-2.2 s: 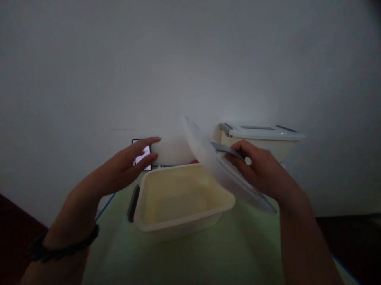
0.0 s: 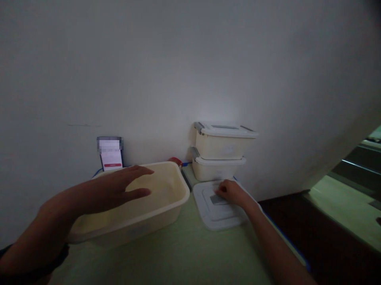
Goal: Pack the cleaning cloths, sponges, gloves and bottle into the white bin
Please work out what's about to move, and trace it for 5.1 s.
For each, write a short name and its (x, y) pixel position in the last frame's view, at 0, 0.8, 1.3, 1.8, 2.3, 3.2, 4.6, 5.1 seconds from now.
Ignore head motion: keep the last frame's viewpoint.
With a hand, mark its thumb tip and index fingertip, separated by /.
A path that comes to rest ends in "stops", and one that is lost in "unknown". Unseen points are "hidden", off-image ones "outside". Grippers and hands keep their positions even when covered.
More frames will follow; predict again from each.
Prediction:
white bin lid with gray handle: (223, 203) (230, 225) stops
open cream-white plastic bin: (135, 207) (135, 207) (137, 203) (134, 191) (144, 190) (155, 182) (233, 191) (233, 191)
left hand: (147, 192)/(153, 174) (137, 181)/(140, 164) (113, 178)/(107, 186) (111, 164)/(118, 173) (117, 158)/(120, 165) (115, 160)/(104, 162) (172, 175)/(170, 174) (130, 185)/(131, 176)
right hand: (218, 190)/(220, 195) (179, 165)/(179, 164) (173, 181)/(170, 166) (182, 154)/(176, 159) (184, 165)/(194, 171) (194, 161)/(199, 168) (209, 174)/(209, 176) (151, 205)/(149, 208)

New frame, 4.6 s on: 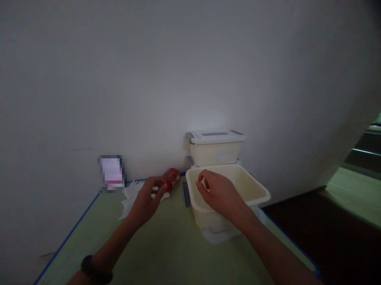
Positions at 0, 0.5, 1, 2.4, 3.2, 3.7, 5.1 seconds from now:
white fabric glove: (136, 201) (136, 201) (136, 201) (135, 210) (139, 234) (151, 243) (151, 242)
left hand: (166, 186)/(165, 185) (131, 200)/(131, 191) (133, 200)/(135, 195) (125, 185)/(120, 191) (137, 229)/(140, 200) (142, 222)/(145, 213) (142, 275)/(151, 225)
right hand: (200, 182)/(200, 183) (150, 218)/(149, 221) (149, 219)/(145, 206) (138, 234)/(147, 203) (161, 217)/(151, 235) (167, 208)/(162, 210) (162, 237)/(160, 217)

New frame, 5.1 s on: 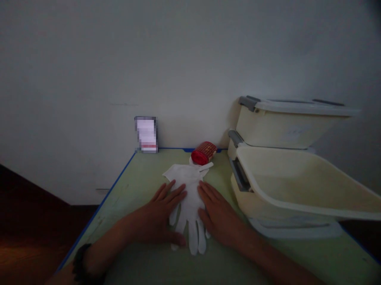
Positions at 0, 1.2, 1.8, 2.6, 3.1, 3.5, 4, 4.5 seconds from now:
white fabric glove: (190, 212) (191, 239) (194, 235) (194, 229) (194, 232) (193, 214) (199, 226) (197, 219)
left hand: (185, 243)/(188, 195) (186, 200)/(186, 194) (185, 197)/(184, 196) (183, 193)/(180, 190) (184, 211)/(194, 208) (178, 202)/(177, 204) (184, 215)/(187, 202) (178, 205)/(180, 203)
right hand: (200, 210)/(197, 189) (201, 204)/(199, 190) (201, 201)/(200, 201) (204, 196)/(205, 194) (200, 208)/(201, 193) (206, 212)/(199, 202) (202, 208)/(198, 198) (206, 205)/(201, 199)

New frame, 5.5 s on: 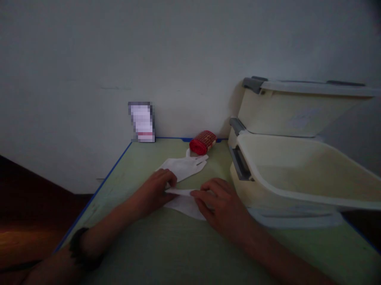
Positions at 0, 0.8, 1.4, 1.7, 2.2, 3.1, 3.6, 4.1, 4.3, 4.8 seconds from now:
left hand: (173, 194)/(173, 189) (165, 197)/(173, 195) (165, 206)/(180, 205) (161, 208)/(179, 203) (162, 212)/(176, 215) (163, 200)/(174, 204) (166, 193)/(170, 198) (172, 195)/(177, 196) (173, 194)/(177, 192) (177, 206)/(179, 207)
right hand: (198, 200)/(191, 197) (202, 206)/(194, 203) (206, 199)/(200, 201) (202, 202)/(195, 203) (202, 205)/(196, 207) (198, 208)/(191, 209) (201, 206)/(191, 208) (200, 215)/(189, 211) (203, 208)/(193, 203) (202, 208)/(197, 210)

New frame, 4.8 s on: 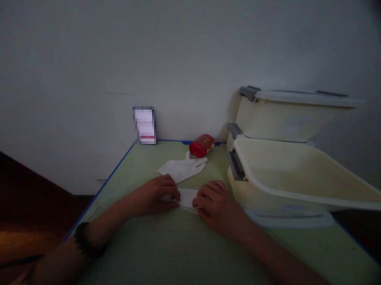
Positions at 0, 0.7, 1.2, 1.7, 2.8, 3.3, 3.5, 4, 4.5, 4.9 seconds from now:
white fabric glove: (189, 200) (192, 199) (192, 201) (184, 206) (190, 229) (192, 227) (194, 227) (196, 218) (190, 221) (189, 222)
left hand: (176, 205)/(178, 206) (177, 199)/(178, 198) (178, 196)/(176, 195) (173, 170)/(171, 169) (188, 198)/(188, 194) (187, 195)/(188, 195) (188, 194)/(186, 194) (193, 211)/(189, 200) (192, 203)/(186, 206) (194, 210)/(185, 210)
right hand: (200, 207)/(195, 209) (202, 207)/(202, 208) (202, 200)/(200, 197) (183, 228)/(184, 228) (194, 202)/(192, 203) (199, 200)/(198, 196) (197, 198)/(198, 195) (209, 182)/(207, 176) (205, 185)/(209, 187) (204, 185)/(211, 191)

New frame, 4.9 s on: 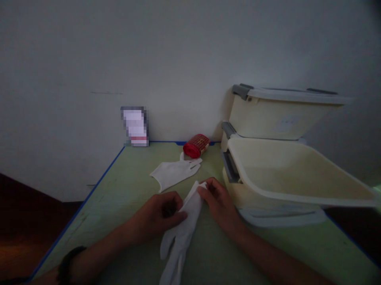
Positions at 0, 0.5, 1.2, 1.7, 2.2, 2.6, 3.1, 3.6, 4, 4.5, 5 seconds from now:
white fabric glove: (183, 229) (185, 230) (177, 230) (180, 230) (177, 215) (176, 215) (179, 214) stops
left hand: (188, 216)/(179, 216) (185, 223)/(172, 219) (173, 208)/(175, 199) (182, 241)/(189, 227) (177, 235)/(181, 212) (168, 230)/(171, 213) (164, 231)/(174, 219) (167, 211)/(175, 211) (165, 220)/(175, 216) (161, 218)/(166, 225) (174, 245)/(173, 224)
right hand: (199, 188)/(206, 194) (197, 186)/(201, 186) (197, 193)/(195, 182) (196, 195)/(192, 191) (196, 194)/(193, 180) (191, 197)/(185, 184) (183, 210)/(183, 187) (181, 225)/(180, 191) stops

